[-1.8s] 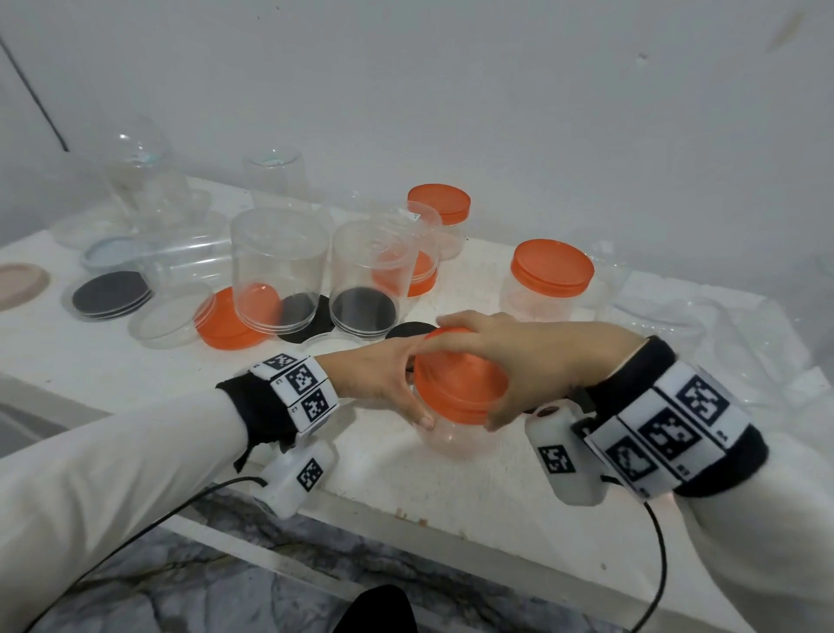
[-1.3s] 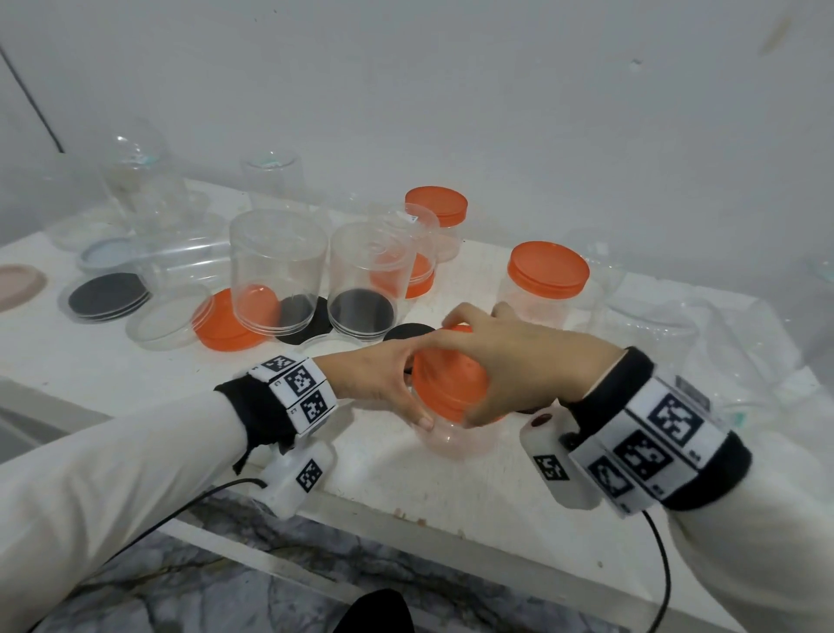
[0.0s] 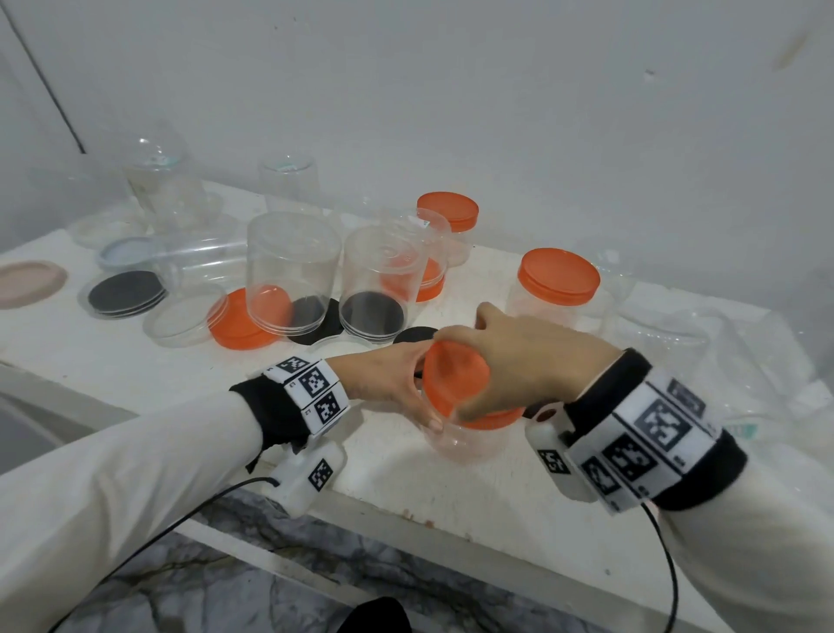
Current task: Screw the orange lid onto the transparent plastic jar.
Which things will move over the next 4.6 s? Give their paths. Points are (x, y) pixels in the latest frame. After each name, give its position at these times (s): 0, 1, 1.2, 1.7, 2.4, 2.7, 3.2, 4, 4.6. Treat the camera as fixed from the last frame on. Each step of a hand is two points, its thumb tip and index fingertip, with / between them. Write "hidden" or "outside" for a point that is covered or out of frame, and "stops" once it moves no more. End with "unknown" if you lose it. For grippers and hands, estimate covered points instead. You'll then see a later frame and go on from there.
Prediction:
short clear plastic jar: (468, 432) (468, 434) (469, 433) (493, 353) (467, 305) (472, 285) (481, 267) (485, 249) (485, 249)
orange screw lid: (472, 384) (471, 387) (471, 385) (512, 319) (476, 273) (480, 254) (489, 237) (492, 219) (492, 219)
clear jar with orange lid: (554, 292) (554, 292) (554, 292) (554, 292) (554, 292) (554, 292) (554, 292) (524, 269) (532, 261)
left hand: (447, 434)/(478, 362) (444, 435)/(476, 363) (446, 433)/(476, 363) (442, 323)/(450, 275) (409, 278)/(408, 245) stops
right hand: (448, 418)/(426, 339) (449, 431)/(420, 340) (440, 424)/(428, 337) (510, 366)/(470, 267) (484, 298)/(466, 264) (501, 273)/(483, 258) (497, 284)/(507, 230) (499, 296)/(497, 250) (504, 286)/(507, 234)

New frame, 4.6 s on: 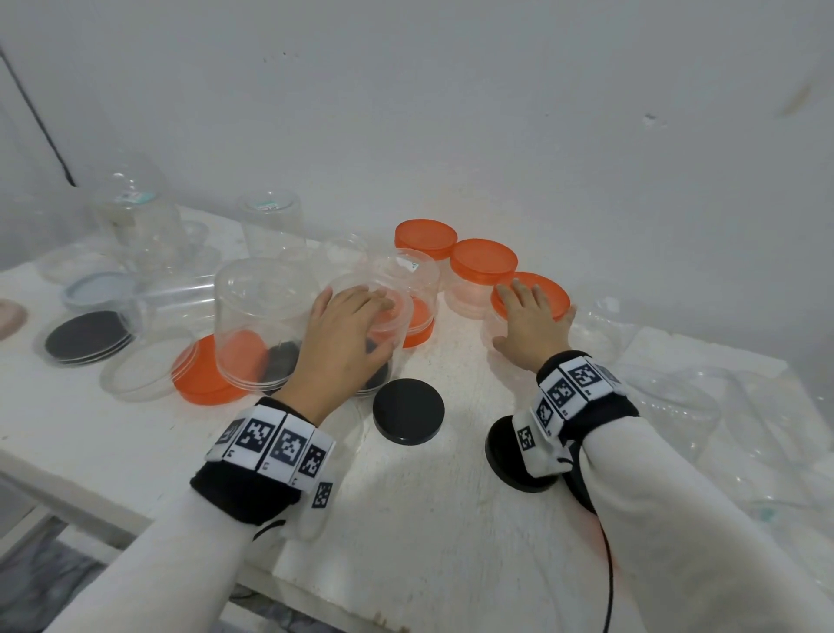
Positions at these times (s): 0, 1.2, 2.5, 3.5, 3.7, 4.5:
short clear plastic jar: (666, 416) (636, 429) (788, 423) (475, 484) (464, 489) (468, 507)
orange screw lid: (701, 608) (701, 608) (703, 573) (429, 429) (429, 453) (493, 515)
left hand: (393, 332)/(392, 297) (387, 333)/(389, 301) (641, 593)/(699, 521) (429, 451)/(447, 346) (434, 468)/(451, 356) (481, 552)/(508, 432)
right hand: (496, 336)/(500, 280) (631, 451)/(626, 378) (757, 467)/outside (484, 545)/(507, 444) (475, 556)/(487, 452) (484, 545)/(491, 436)

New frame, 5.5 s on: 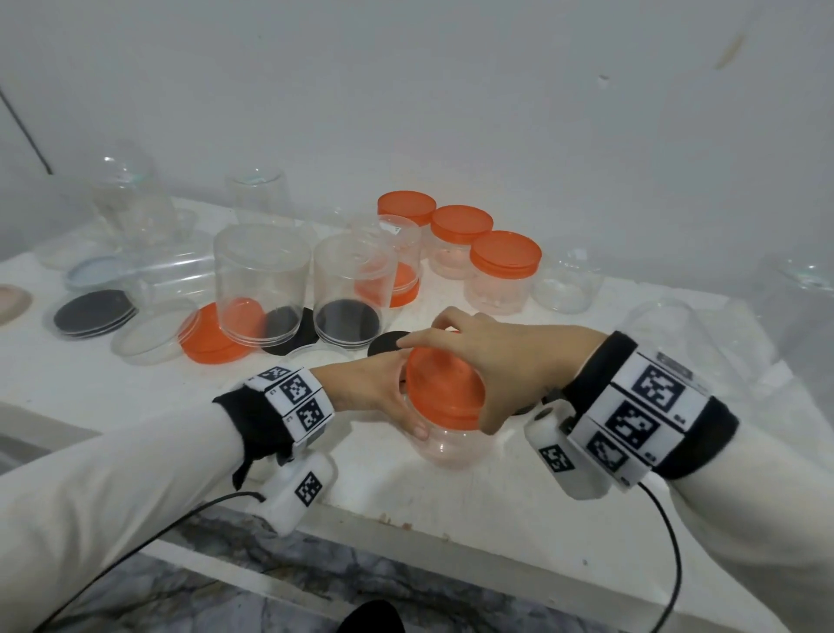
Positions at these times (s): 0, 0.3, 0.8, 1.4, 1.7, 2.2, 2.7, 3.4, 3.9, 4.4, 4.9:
right hand: (477, 424)/(398, 340) (440, 425)/(417, 339) (489, 426)/(404, 357) (434, 426)/(424, 340) (450, 444)/(399, 335) (482, 431)/(398, 369) (439, 432)/(406, 346) (476, 445)/(397, 367) (441, 438)/(408, 349) (412, 418)/(433, 341) (431, 432)/(418, 347)

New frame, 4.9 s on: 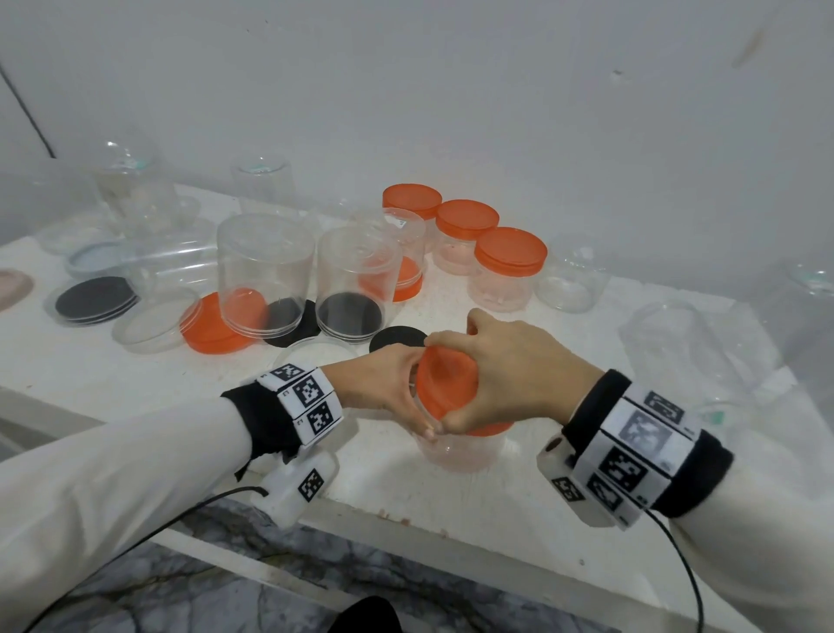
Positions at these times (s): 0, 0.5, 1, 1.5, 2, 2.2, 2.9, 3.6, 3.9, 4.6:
short clear plastic jar: (460, 437) (461, 436) (460, 440) (461, 441) (455, 430) (484, 354) (472, 320) (455, 310) (445, 299) (451, 296)
orange screw lid: (464, 389) (465, 388) (465, 390) (466, 397) (470, 390) (506, 315) (484, 287) (463, 273) (451, 263) (458, 252)
left hand: (439, 438)/(462, 373) (440, 439)/(461, 374) (435, 441)/(462, 380) (439, 444)/(457, 383) (431, 438)/(459, 363) (409, 345)/(421, 281) (395, 266)/(389, 240) (397, 267)/(388, 242) (395, 271)/(386, 247) (401, 259)/(389, 236)
right hand: (432, 428)/(421, 343) (468, 451)/(409, 352) (424, 429)/(431, 336) (449, 450)/(408, 353) (453, 440)/(422, 338) (492, 369)/(478, 256) (471, 325)/(475, 258) (470, 309)/(458, 270) (455, 298)/(446, 261) (566, 323)/(570, 289)

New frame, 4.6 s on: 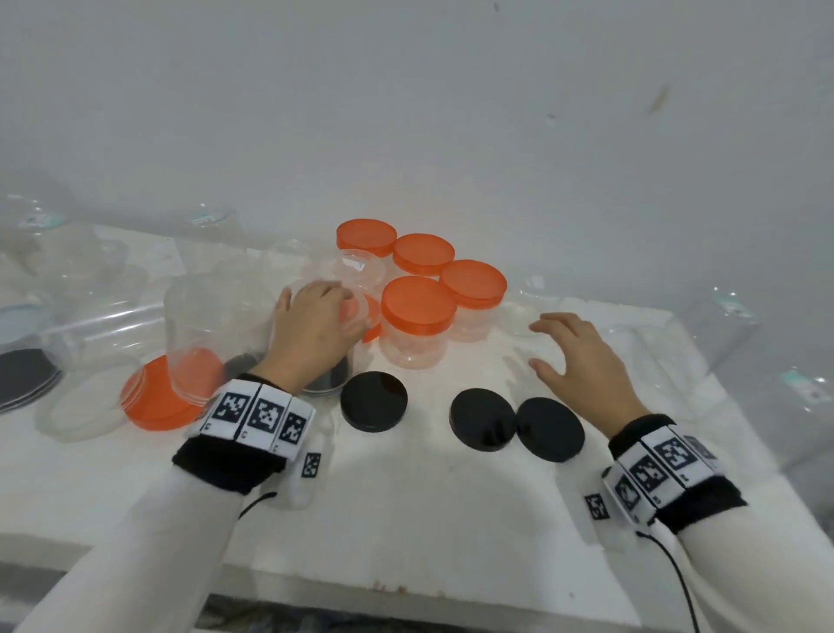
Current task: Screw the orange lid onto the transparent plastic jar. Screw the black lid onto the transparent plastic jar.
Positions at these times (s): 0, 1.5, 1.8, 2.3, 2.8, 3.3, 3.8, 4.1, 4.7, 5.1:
tall clear plastic jar: (606, 369) (610, 337) (546, 348) (489, 365) (494, 372) (494, 375) (508, 377) (500, 377) stops
black screw lid: (482, 419) (481, 359) (453, 322) (431, 320) (482, 313) (506, 326) (508, 326) (502, 326) stops
left hand: (369, 312)/(353, 286) (512, 395)/(505, 334) (485, 351)/(471, 295) (461, 343)/(438, 296) (502, 335)/(485, 297) (530, 353)/(510, 309) (518, 379)/(465, 277) (530, 376)/(479, 305) (519, 380)/(488, 316) (514, 379)/(491, 314)
right hand: (532, 360)/(532, 327) (591, 348)/(637, 297) (531, 358)/(561, 310) (477, 398)/(504, 337) (489, 396)/(503, 339) (490, 396)/(504, 347) (545, 364)/(536, 278) (505, 367)/(460, 275) (529, 353)/(453, 316) (527, 359)/(453, 327)

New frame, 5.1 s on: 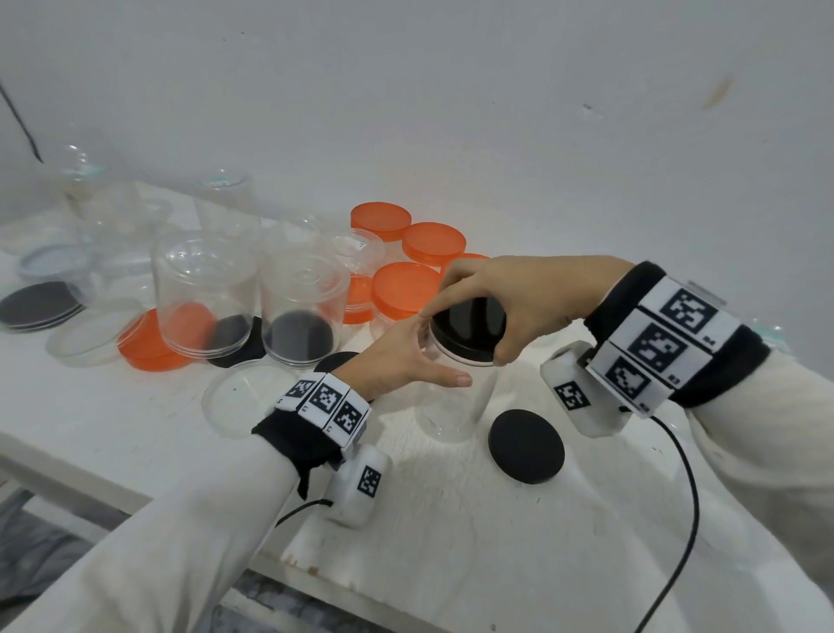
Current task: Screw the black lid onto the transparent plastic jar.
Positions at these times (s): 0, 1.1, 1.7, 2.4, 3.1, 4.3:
right hand: (488, 359)/(416, 312) (465, 369)/(427, 302) (466, 368)/(431, 303) (440, 359)/(449, 304) (482, 377)/(424, 319) (441, 362)/(441, 315)

